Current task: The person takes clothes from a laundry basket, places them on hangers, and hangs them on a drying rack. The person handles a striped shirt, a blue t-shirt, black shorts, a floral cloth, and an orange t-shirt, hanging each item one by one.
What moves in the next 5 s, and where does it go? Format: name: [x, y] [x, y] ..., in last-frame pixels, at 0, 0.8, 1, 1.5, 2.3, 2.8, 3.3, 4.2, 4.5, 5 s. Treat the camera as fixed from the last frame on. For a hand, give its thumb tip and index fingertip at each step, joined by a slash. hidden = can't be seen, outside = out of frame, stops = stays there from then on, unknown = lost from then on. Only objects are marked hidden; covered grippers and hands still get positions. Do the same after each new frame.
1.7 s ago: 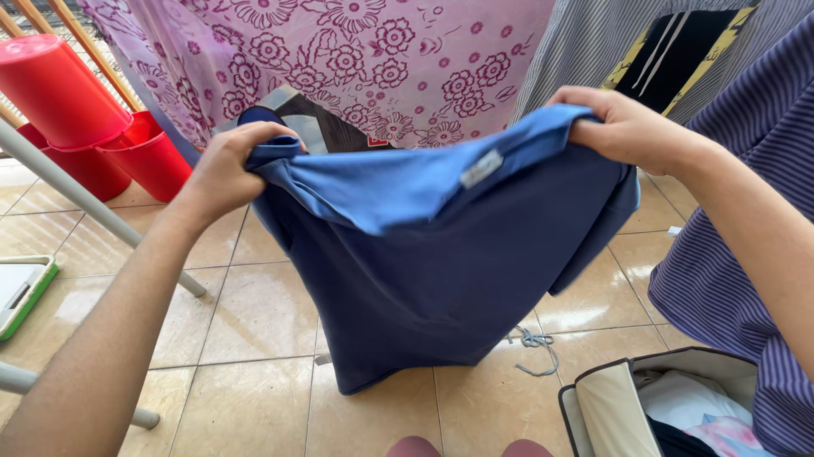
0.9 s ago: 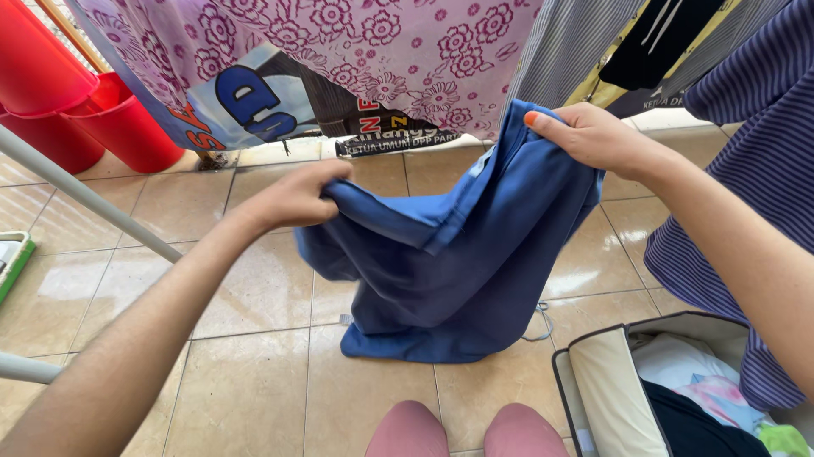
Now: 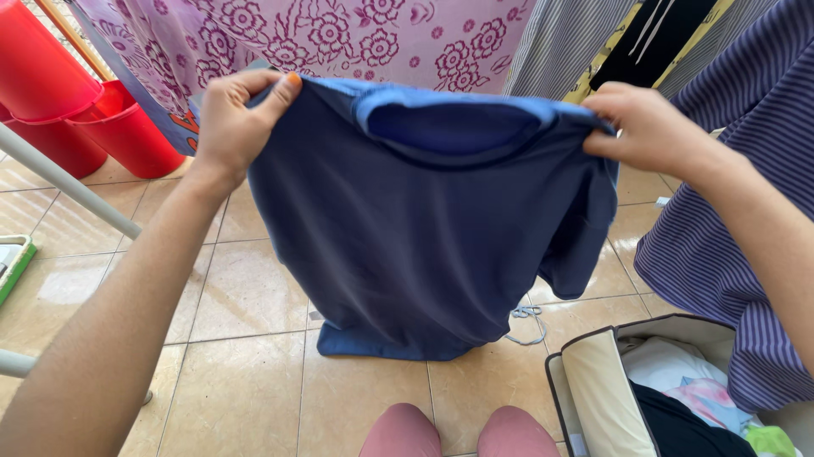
blue t-shirt: [426, 222] [393, 197] [357, 214] [281, 252] [25, 384] [8, 412] [57, 412] [323, 232] [353, 240] [354, 256]
white wire hanger: hidden hidden hidden hidden outside outside outside [578, 156] [562, 157] [454, 146]
left hand: [298, 82]/[302, 90] [178, 17]/[188, 30] [126, 70]/[137, 72] outside outside outside [31, 285]/[20, 252] [264, 34]/[263, 36] [328, 64]/[325, 47] [355, 63]/[347, 56]
right hand: [582, 144]/[576, 118] [609, 17]/[590, 13] [522, 48]/[508, 40] [367, 95]/[354, 100] [122, 143]/[138, 138] outside outside [603, 96]/[587, 134] [531, 91]/[531, 134] [423, 75]/[436, 101]

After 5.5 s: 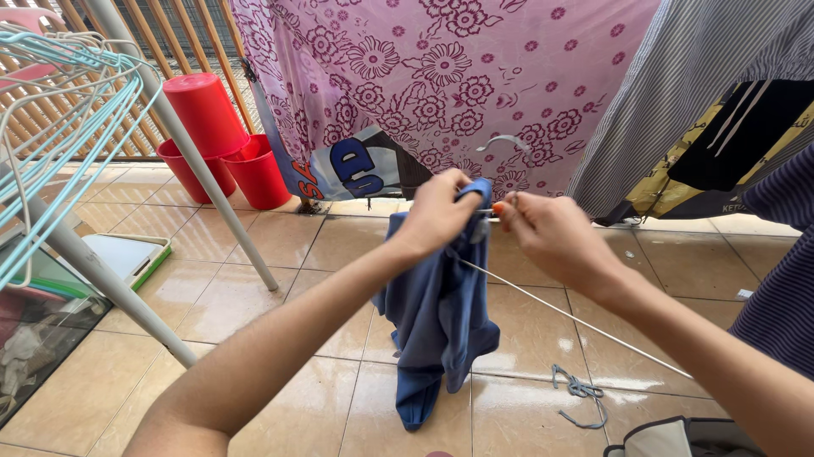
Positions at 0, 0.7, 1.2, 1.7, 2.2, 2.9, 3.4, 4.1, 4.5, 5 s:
blue t-shirt: [435, 305] [425, 308] [404, 297] [435, 320] [442, 302] [469, 293] [507, 283] [513, 271] [536, 222] [506, 210]
white wire hanger: [502, 241] [509, 213] [485, 189] [487, 234] [425, 210] [473, 174] [535, 123] [562, 88] outside [549, 11]
left hand: [473, 191]/[466, 189] [446, 214]/[458, 195] [422, 203]/[430, 184] [416, 246]/[423, 225] [364, 229]/[372, 212] [402, 191]/[412, 173] [450, 136]/[464, 116] [423, 154]/[430, 135] [381, 91]/[388, 78] [418, 81]/[416, 81]
right hand: [502, 211]/[507, 223] [463, 243]/[493, 229] [456, 282]/[472, 253] [546, 317]/[540, 294] [586, 270]/[589, 252] [603, 240]/[580, 227] [632, 226]/[602, 194] [686, 147]/[664, 135] [745, 56]/[724, 44] [667, 77]/[651, 62]

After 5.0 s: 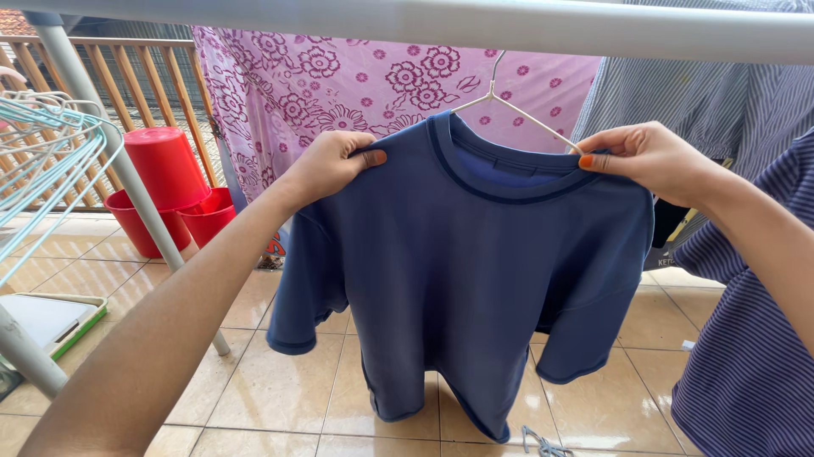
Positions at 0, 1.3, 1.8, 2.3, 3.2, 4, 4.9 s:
blue t-shirt: [464, 273] [462, 312] [659, 343] [785, 363] [733, 240] [722, 252] [695, 268]
white wire hanger: [493, 112] [484, 147] [763, 170] outside outside outside [772, 87]
left hand: [386, 161]/[383, 159] [330, 185]/[333, 181] [543, 168]/[547, 163] [657, 160]/[656, 158] [634, 81]/[643, 69] [630, 97]/[648, 85] [696, 107]/[727, 86]
right hand: [587, 167]/[575, 153] [594, 202]/[573, 189] outside outside outside outside outside

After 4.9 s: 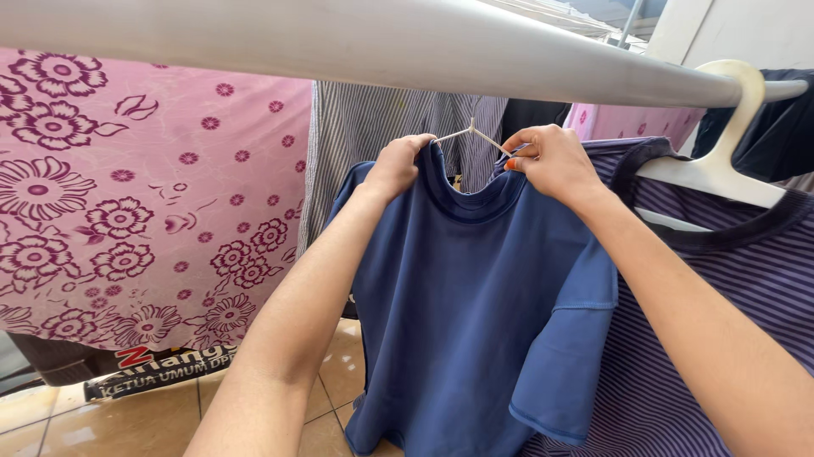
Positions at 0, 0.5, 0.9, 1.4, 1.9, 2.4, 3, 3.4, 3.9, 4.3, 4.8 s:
blue t-shirt: [464, 311] [455, 308] [440, 306] [442, 300] [441, 309] [441, 306] [465, 306] stops
left hand: [418, 157]/[438, 135] [362, 169]/[364, 159] [318, 165]/[320, 161] [298, 172]/[306, 165] [302, 194]/[306, 185] [336, 203]/[332, 180] outside outside outside outside outside
right hand: [514, 163]/[509, 149] [525, 166]/[520, 157] [527, 202]/[524, 179] [587, 238]/[588, 215] [586, 280]/[584, 248] [594, 309]/[607, 268] outside outside outside outside outside

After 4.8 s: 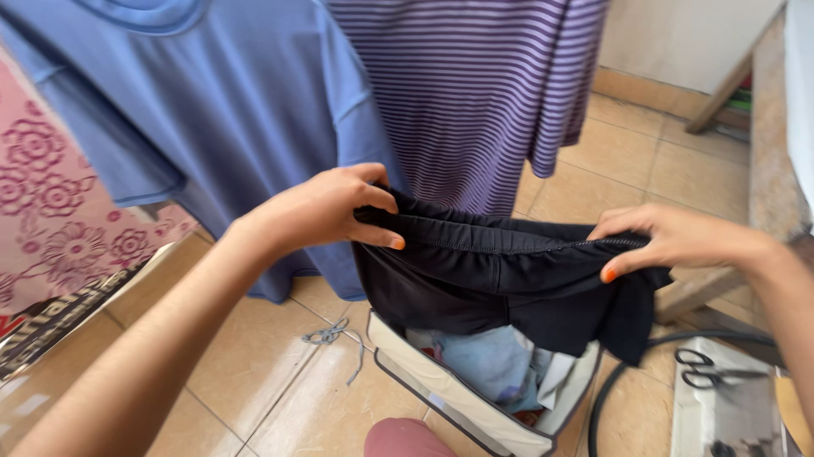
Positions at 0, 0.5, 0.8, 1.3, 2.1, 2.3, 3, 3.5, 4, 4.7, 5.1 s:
black shorts: [509, 282] [107, 379] outside hidden hidden hidden hidden hidden hidden outside outside
left hand: [390, 237]/[393, 213] outside unknown
right hand: [602, 274]/[592, 253] [355, 176]/[344, 178] outside outside unknown

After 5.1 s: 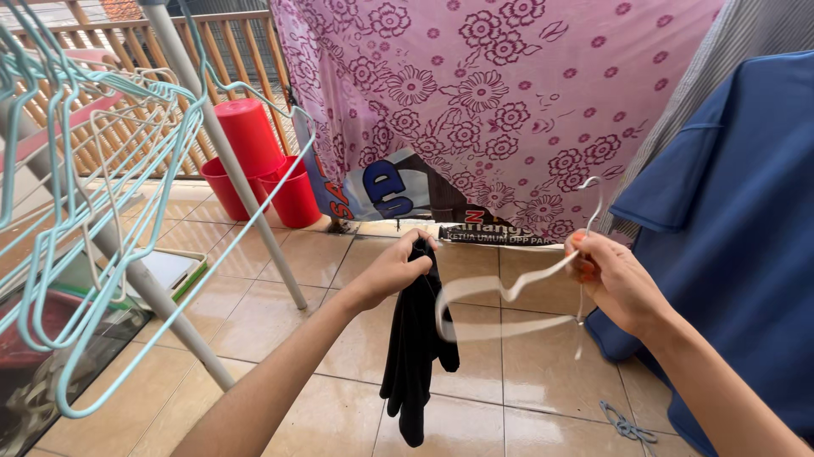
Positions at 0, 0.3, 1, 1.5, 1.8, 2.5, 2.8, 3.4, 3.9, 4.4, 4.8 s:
black shorts: [416, 343] [458, 324] [439, 330] [464, 293] [518, 289] [589, 301] [589, 277] [588, 275] [580, 264] [557, 283] [599, 300]
white wire hanger: [547, 286] [592, 208] [617, 208] [528, 250] [579, 225] [599, 191] [608, 187] [637, 167] [639, 163] [589, 182] [624, 199]
left hand: [428, 264]/[434, 251] [460, 244]/[469, 223] [459, 242]/[466, 220] [412, 190]/[416, 161] [414, 205]/[422, 188] [486, 192]/[490, 184] [455, 179]/[453, 176] [513, 168]/[496, 166] [494, 165]/[505, 153] [473, 200]/[476, 192] [505, 206]/[509, 198]
right hand: [581, 242]/[579, 259] [619, 210]/[609, 222] [636, 222]/[623, 231] [578, 241]/[567, 248] [620, 198]/[611, 208] [596, 154]/[593, 160] [624, 155]/[626, 156] [647, 123]/[639, 131] [666, 142]/[656, 119] [714, 221]/[696, 212] [755, 256]/[739, 245]

